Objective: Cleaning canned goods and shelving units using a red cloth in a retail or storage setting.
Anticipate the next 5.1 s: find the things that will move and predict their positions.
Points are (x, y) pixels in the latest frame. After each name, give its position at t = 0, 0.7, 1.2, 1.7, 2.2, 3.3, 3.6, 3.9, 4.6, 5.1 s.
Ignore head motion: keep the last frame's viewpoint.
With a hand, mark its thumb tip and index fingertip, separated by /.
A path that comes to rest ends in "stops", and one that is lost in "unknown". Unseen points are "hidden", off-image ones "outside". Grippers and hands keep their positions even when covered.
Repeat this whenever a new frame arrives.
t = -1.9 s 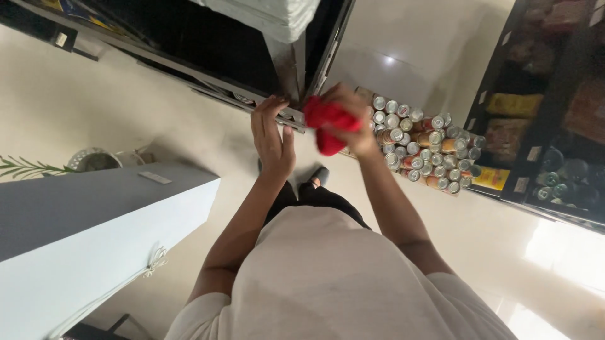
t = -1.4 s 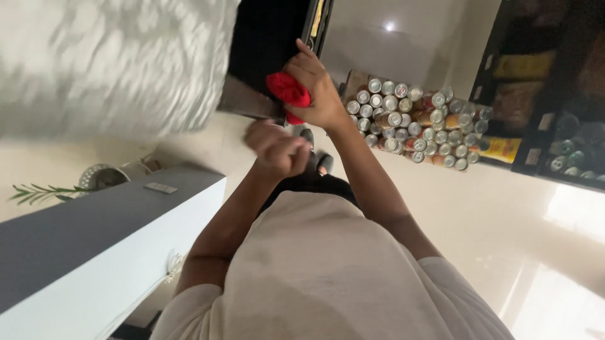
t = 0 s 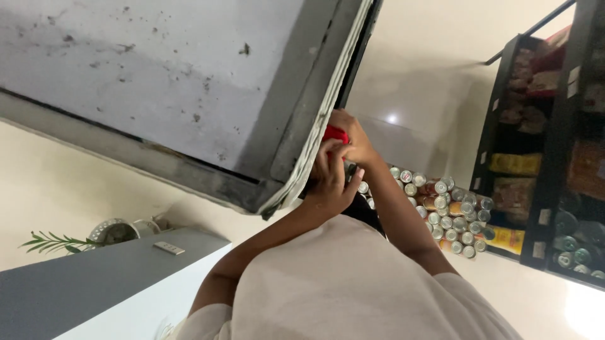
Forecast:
red cloth: (336, 135) (332, 141) (350, 138) (361, 123) (372, 41) (370, 31) (374, 23) (383, 17) outside (300, 25)
left hand: (361, 169)/(354, 147) (352, 157)/(338, 139) (358, 136)/(333, 116) (351, 104)/(331, 130) (370, 49)/(356, 45) (377, 81)/(342, 61) (390, 40)/(358, 50) (396, 19)/(380, 34) outside outside/(321, 21)
right hand: (327, 141)/(323, 130) (323, 143)/(324, 129) (346, 137)/(327, 123) (350, 131)/(340, 135) (381, 44)/(353, 35) (382, 34)/(361, 18) (384, 26)/(361, 11) (390, 31)/(366, 10) outside (313, 30)/(299, 35)

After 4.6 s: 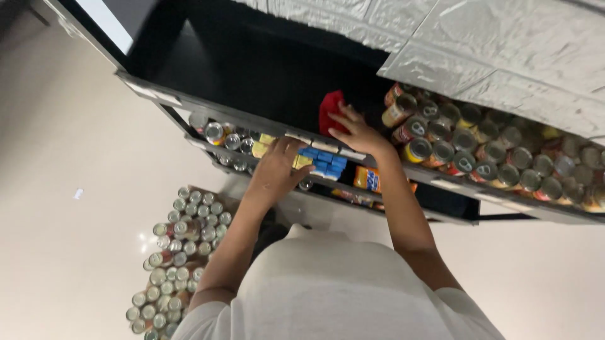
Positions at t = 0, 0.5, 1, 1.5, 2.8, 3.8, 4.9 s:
red cloth: (332, 112) (304, 84) (348, 76) (343, 93) (320, 112) (229, 99) (194, 220)
left hand: (311, 172)/(305, 145) (307, 100)/(292, 87) (309, 99)/(293, 84) (279, 76)/(271, 73) (244, 85)/(242, 87) (183, 120)/(183, 118) (179, 210)/(169, 200)
right hand: (330, 128)/(331, 116) (299, 95)/(299, 87) (334, 82)/(348, 69) (340, 90)/(345, 83) (322, 124)/(321, 122) (211, 86)/(212, 86) (271, 335)/outside

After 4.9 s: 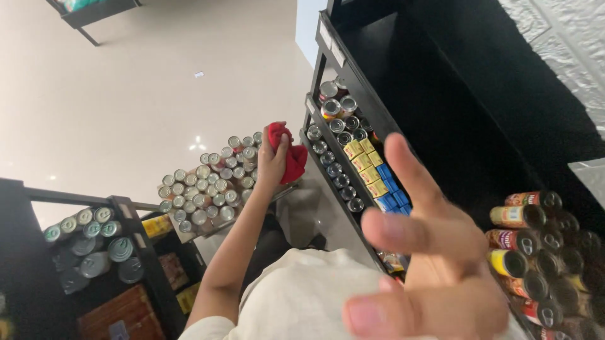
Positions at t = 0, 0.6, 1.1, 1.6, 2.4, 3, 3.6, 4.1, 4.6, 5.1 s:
red cloth: (287, 153) (278, 113) (320, 59) (467, 73) (413, 29) (419, 20) (387, 100) (370, 88) (280, 79) (244, 144)
left hand: (286, 136)/(284, 124) (278, 97)/(281, 88) (323, 49)/(343, 65) (386, 52)/(382, 38) (386, 41)/(379, 31) (380, 24)/(375, 24) (369, 10)/(371, 7) (328, 85)/(326, 81) (261, 100)/(295, 106) (229, 143)/(241, 142)
right hand: (388, 266)/(387, 308) (284, 129)/(291, 99) (300, 75)/(316, 42) (454, 84)/(466, 71) (405, 50)/(406, 33) (401, 15)/outside (372, 92)/(371, 85) (355, 73)/(364, 68) (284, 77)/(284, 72) (265, 66)/(253, 35)

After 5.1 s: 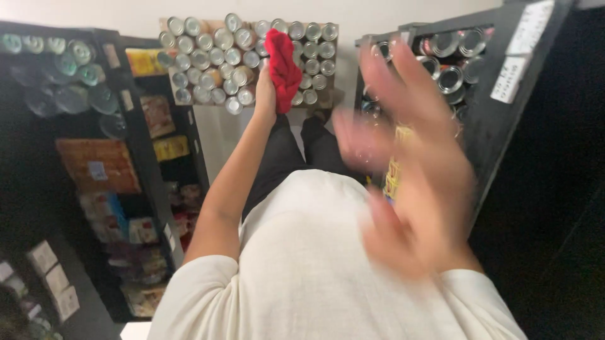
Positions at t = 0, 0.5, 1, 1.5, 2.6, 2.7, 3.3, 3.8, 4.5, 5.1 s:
red cloth: (283, 69) (250, 72) (246, 47) (253, 17) (321, 92) (329, 89) (348, 212) (339, 302) (367, 260) (408, 239)
purple and orange Bingo can: (233, 24) (233, 24) (233, 24) (233, 24) (274, 29) (280, 45) (322, 198) (331, 212) (343, 231) (365, 150)
left hand: (264, 62)/(281, 60) (231, 69)/(244, 65) (229, 39)/(238, 41) (243, 23)/(249, 24) (270, 37)/outside (266, 52)/outside (337, 211)/(356, 178) (360, 270)/(358, 269) (364, 249)/(368, 216) (372, 122)/(381, 151)
right hand: (367, 128)/(389, 58) (292, 204)/(281, 183) (225, 168)/(193, 113) outside (336, 92)/(336, 85) (341, 90)/(344, 79) (364, 229)/(347, 220) (307, 306)/(315, 287) (378, 277)/(369, 264) (426, 268)/(414, 239)

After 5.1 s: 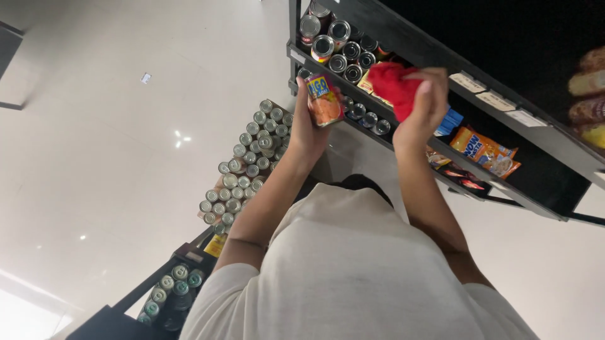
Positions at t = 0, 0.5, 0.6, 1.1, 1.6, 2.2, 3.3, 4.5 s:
red cloth: (394, 87) (336, 110) (337, 117) (343, 123) (339, 137) (351, 114) (340, 43) (319, 129)
purple and orange Bingo can: (323, 99) (300, 90) (301, 93) (321, 95) (338, 98) (340, 85) outside hidden
left hand: (293, 79)/(326, 85) (283, 77)/(289, 69) (265, 81)/(295, 70) (280, 76)/(312, 67) (331, 75)/(324, 70) (362, 78)/(346, 69) outside (317, 189)/(316, 193)
right hand: (424, 79)/(401, 83) (359, 98)/(342, 105) (356, 100)/(341, 117) (359, 110)/(343, 121) (331, 124)/(337, 106) (340, 110)/(351, 101) (328, 22)/outside (308, 123)/(305, 124)

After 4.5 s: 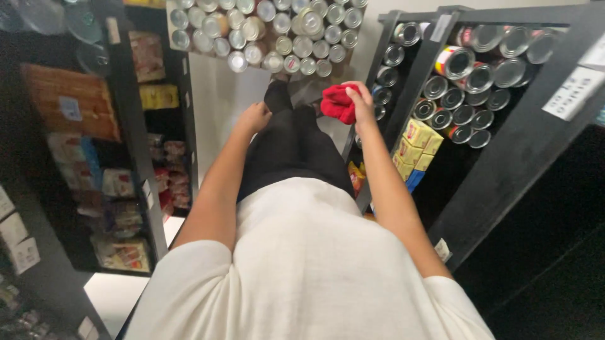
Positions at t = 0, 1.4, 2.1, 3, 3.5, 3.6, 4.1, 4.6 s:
red cloth: (339, 103) (303, 196) (245, 256) (243, 258) (233, 251) (234, 247) (259, 210) (301, 168)
left hand: (270, 114)/(266, 113) (266, 180)/(268, 179) (211, 247)/(214, 244) (223, 246)/(225, 244) (213, 240)/(216, 237) (213, 235)/(216, 233) (232, 198)/(235, 196) (251, 162)/(254, 161)
right hand: (342, 88)/(341, 82) (307, 187)/(307, 184) (250, 250)/(246, 249) (246, 250)/(245, 249) (236, 242)/(235, 241) (236, 238)/(235, 237) (265, 201)/(264, 198) (311, 156)/(311, 153)

